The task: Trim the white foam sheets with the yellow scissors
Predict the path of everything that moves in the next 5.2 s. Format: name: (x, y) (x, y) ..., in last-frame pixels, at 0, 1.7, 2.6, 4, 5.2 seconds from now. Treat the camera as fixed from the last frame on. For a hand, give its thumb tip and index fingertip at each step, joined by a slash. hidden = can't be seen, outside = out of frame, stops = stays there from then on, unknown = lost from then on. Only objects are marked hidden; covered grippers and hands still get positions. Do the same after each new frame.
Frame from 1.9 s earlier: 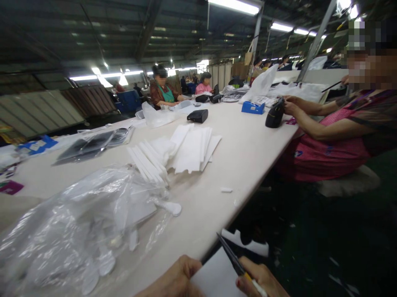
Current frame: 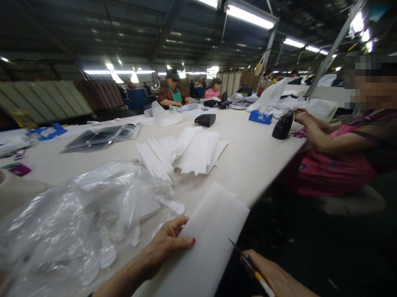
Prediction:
yellow-handled scissors: (253, 270) hidden hidden (218, 230) (215, 223)
stack of long white foam sheets: (203, 246) (191, 257) (184, 260) (177, 249) (173, 250)
left hand: (197, 241)/(201, 224) (187, 255)/(196, 243) (187, 256)/(194, 245) (180, 242)/(189, 233) (179, 228)/(187, 218)

